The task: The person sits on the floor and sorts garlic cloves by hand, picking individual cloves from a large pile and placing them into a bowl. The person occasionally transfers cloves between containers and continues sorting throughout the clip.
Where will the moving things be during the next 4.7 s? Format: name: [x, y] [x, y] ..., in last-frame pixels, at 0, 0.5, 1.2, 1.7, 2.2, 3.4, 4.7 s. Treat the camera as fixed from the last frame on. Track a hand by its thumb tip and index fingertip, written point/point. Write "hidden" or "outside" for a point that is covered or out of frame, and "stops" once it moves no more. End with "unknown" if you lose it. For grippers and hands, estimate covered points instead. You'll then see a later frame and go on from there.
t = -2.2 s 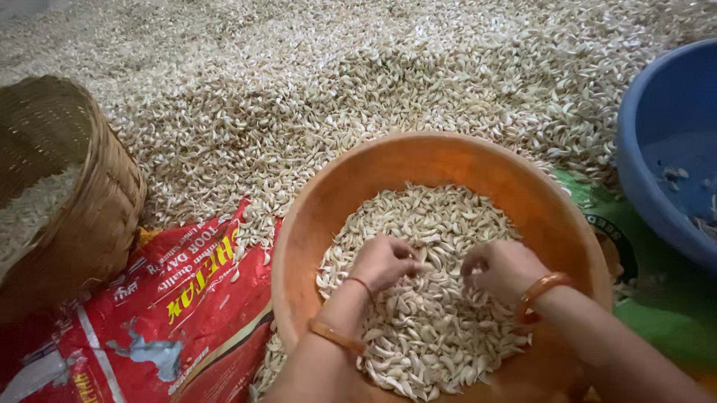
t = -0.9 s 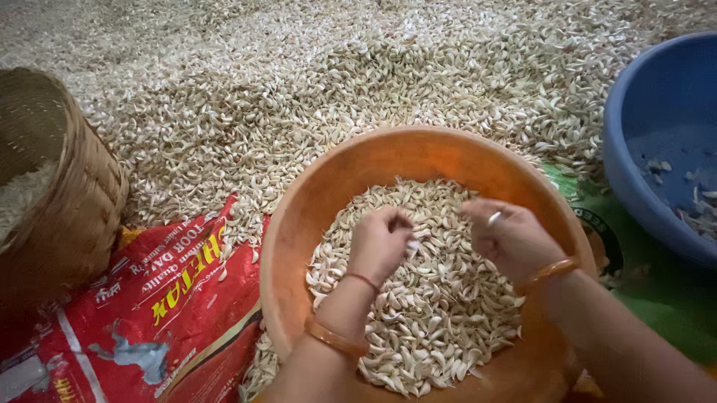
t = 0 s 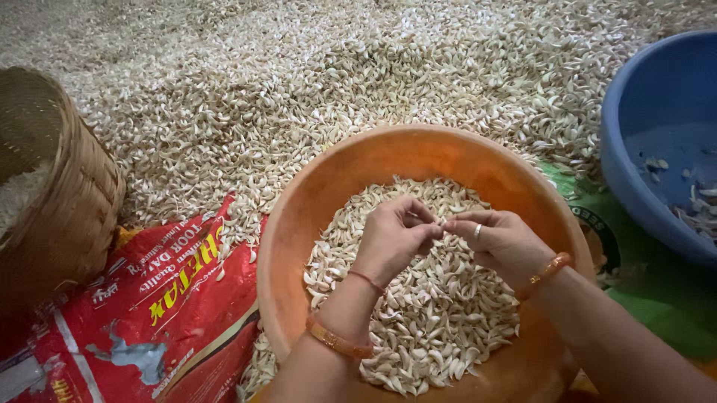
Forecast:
left hand: [436, 229]/[434, 227] [425, 273]/[428, 272] [436, 280]/[437, 280] [439, 245]/[441, 247] [451, 226]/[442, 204] [358, 237]/[357, 232] [367, 249]/[374, 239]
right hand: [456, 225]/[448, 226] [463, 284]/[451, 276] [470, 296]/[477, 292] [451, 263]/[452, 252] [479, 256]/[489, 214] [499, 341]/[503, 326] [462, 275]/[455, 271]

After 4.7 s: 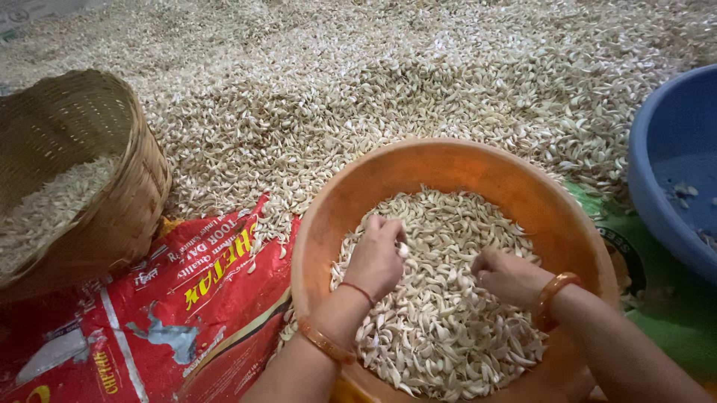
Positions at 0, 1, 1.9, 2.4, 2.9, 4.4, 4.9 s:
bunch of dark garlic scraps: hidden hidden [455, 268] [454, 268] [481, 241] [491, 232] [497, 228]
left hand: [395, 248]/[401, 239] [389, 279]/[387, 276] [395, 271]/[391, 267] [406, 237]/[410, 235] [392, 235]/[399, 231] [387, 239]/[397, 237] [424, 354]/[435, 316]
right hand: [482, 279]/[475, 275] [460, 279]/[450, 280] [490, 234]/[451, 250] [483, 234]/[453, 247] [517, 213]/[473, 228] [532, 204]/[482, 219] [542, 202]/[491, 212]

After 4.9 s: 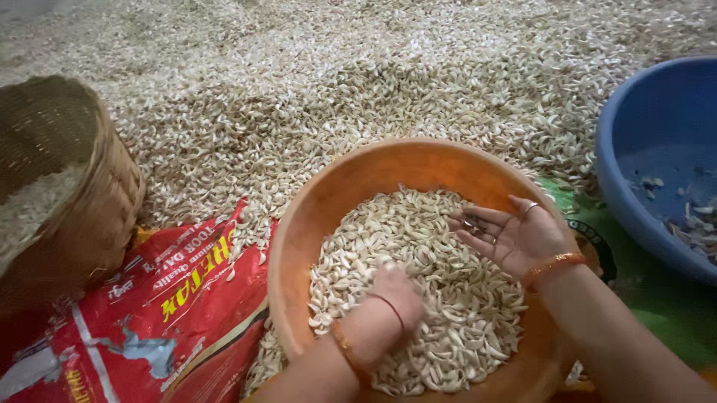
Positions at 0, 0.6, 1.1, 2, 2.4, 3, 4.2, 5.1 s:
bunch of dark garlic scraps: [473, 226] [471, 226] [456, 234] [496, 208] [497, 209] [491, 213] [504, 215] [499, 215]
left hand: [405, 356]/[416, 316] [443, 281]/[443, 280] [434, 221]/[437, 221] [434, 341]/[439, 326] [428, 268]/[427, 264] [466, 233]/[460, 240] [442, 304]/[440, 294] [403, 235]/[398, 235]
right hand: [516, 198]/[467, 210] [514, 198]/[464, 212] [495, 204]/[450, 221] [549, 185]/[504, 185] [544, 185]/[501, 186] [537, 190]/[497, 189] [547, 192]/[498, 193] [538, 193]/[488, 196]

